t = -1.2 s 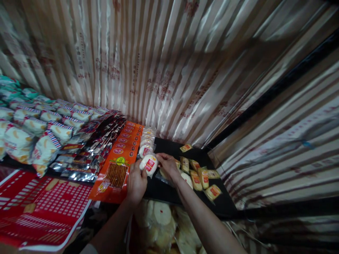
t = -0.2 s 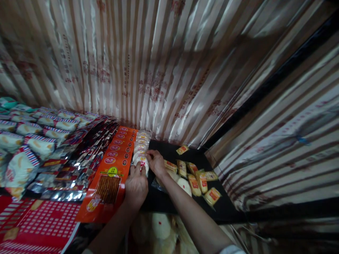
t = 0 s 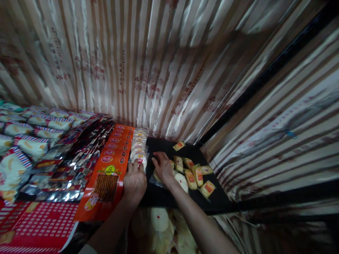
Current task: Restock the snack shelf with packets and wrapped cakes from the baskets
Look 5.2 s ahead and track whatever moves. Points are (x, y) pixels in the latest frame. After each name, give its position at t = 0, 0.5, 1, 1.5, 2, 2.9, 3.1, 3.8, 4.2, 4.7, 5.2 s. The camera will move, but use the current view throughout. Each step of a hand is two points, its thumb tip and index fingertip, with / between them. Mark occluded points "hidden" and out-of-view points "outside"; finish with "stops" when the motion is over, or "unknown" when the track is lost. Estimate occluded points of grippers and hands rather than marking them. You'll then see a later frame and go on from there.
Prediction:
round white wrapped cake: hidden (160, 177) (162, 177) (155, 170) (152, 180) (140, 170) stops
round white wrapped cake: (181, 183) (181, 183) (181, 183) (181, 183) (181, 183) (181, 183) (181, 183) (181, 183) (181, 183) (180, 195) (185, 189)
left hand: (142, 172)/(141, 162) (158, 188)/(159, 175) (159, 185)/(161, 177) (149, 174)/(152, 171) (149, 180)/(151, 185) (136, 175)/(138, 167) (137, 175)/(138, 167) (136, 174)/(137, 165) (142, 178)/(143, 170) (163, 194)/(167, 188) (164, 190)/(160, 173)
right hand: (154, 158)/(153, 154) (162, 190)/(162, 174) (171, 180)/(167, 171) (169, 179)/(168, 168) (156, 179)/(155, 161) (147, 169)/(146, 164) (145, 169)/(145, 164) (143, 161)/(143, 154) (159, 173)/(157, 167) (182, 206)/(179, 193) (194, 187)/(187, 182)

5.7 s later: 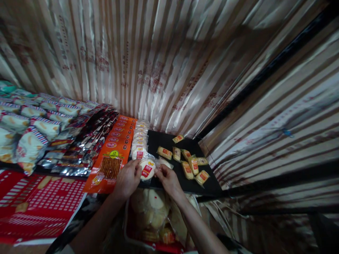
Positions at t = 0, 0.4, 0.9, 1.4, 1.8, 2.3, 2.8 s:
round white wrapped cake: (147, 169) (141, 162) (142, 162) (140, 159) (140, 160) (140, 160) hidden
round white wrapped cake: (165, 164) (165, 164) (165, 164) (161, 173) (163, 181) (149, 177) (141, 168)
left hand: (139, 167)/(141, 160) (136, 167)/(134, 156) (139, 167)/(140, 158) (142, 168)/(142, 161) (150, 173)/(155, 170) (142, 172)/(143, 167) (140, 175)/(139, 166)
right hand: (155, 168)/(154, 171) (149, 159)/(148, 161) (148, 158)/(146, 159) (158, 187)/(160, 172) (169, 190)/(163, 179) (156, 174)/(157, 169) (145, 165)/(146, 159)

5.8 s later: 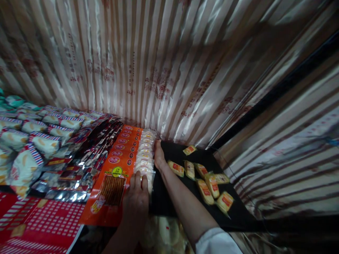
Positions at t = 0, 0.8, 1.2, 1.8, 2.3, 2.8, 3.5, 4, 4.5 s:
round white wrapped cake: (145, 180) (141, 188) (141, 188) (141, 188) (141, 188) (141, 188) hidden hidden hidden
round white wrapped cake: hidden hidden hidden (183, 251) outside outside (145, 204) (139, 191) (142, 188)
left hand: (142, 187)/(144, 176) outside/(182, 250) outside/(168, 237) outside unknown

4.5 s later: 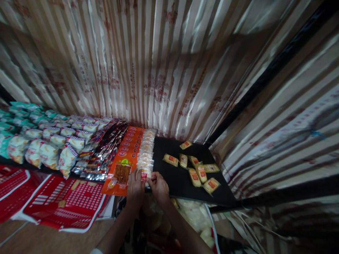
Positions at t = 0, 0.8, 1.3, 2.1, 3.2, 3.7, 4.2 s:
round white wrapped cake: hidden hidden hidden (171, 214) (166, 142) (161, 139) (161, 138)
left hand: (143, 178)/(142, 170) (144, 180)/(143, 169) (155, 219)/(158, 204) (165, 212)/(167, 211) (167, 146)/(168, 144) unknown
right hand: (149, 178)/(150, 178) (155, 184)/(153, 183) (169, 221)/(164, 210) (177, 219)/(173, 208) (170, 144)/(172, 142) (165, 139)/(165, 138) (165, 139)/(167, 138)

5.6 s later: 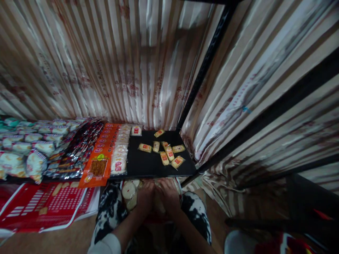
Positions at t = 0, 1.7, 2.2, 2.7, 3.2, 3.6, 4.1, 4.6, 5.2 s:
round white wrapped cake: hidden hidden hidden hidden hidden (163, 185) (163, 195) (164, 193) (154, 182)
left hand: (153, 188)/(156, 189) (140, 137)/(140, 135) (139, 135)/(141, 136) (139, 137)/(141, 137) (155, 175)/(161, 174) (164, 197)/(162, 185) (159, 196)/(162, 192) (161, 197)/(162, 188) (148, 174)/(152, 177)
right hand: (159, 186)/(157, 183) (141, 133)/(142, 134) (140, 133)/(141, 132) (142, 133)/(145, 131) (160, 169)/(155, 165) (167, 190)/(167, 180) (170, 195)/(165, 187) (170, 196)/(167, 186) (160, 179)/(159, 177)

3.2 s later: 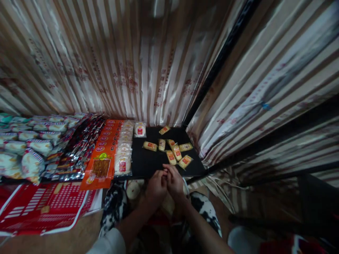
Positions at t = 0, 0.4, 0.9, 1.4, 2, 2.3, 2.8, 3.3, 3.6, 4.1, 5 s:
round white wrapped cake: hidden (170, 186) (170, 197) (171, 195) (162, 186) (157, 175) (141, 145) (146, 138) (142, 136) stops
yellow rectangular wrapped cake: (150, 146) (150, 146) (150, 146) (150, 146) (150, 146) (150, 146) (150, 146) (159, 142) stops
left hand: (163, 177)/(169, 176) (171, 200)/(169, 186) (167, 199)/(169, 193) (169, 200)/(169, 190) (156, 177)/(160, 180) (150, 164)/(152, 163) (140, 149)/(136, 140) (145, 148)/(144, 142) (144, 143)/(143, 140) (143, 139)/(143, 137) (148, 156)/(149, 150)
right hand: (169, 171)/(162, 166) (175, 192)/(174, 181) (178, 198)/(172, 188) (179, 199)/(174, 187) (170, 183)/(166, 179) (161, 176)/(160, 174) (142, 145)/(142, 146) (150, 138)/(149, 139) (146, 136)/(146, 135) (145, 134)/(145, 133) (150, 148)/(147, 143)

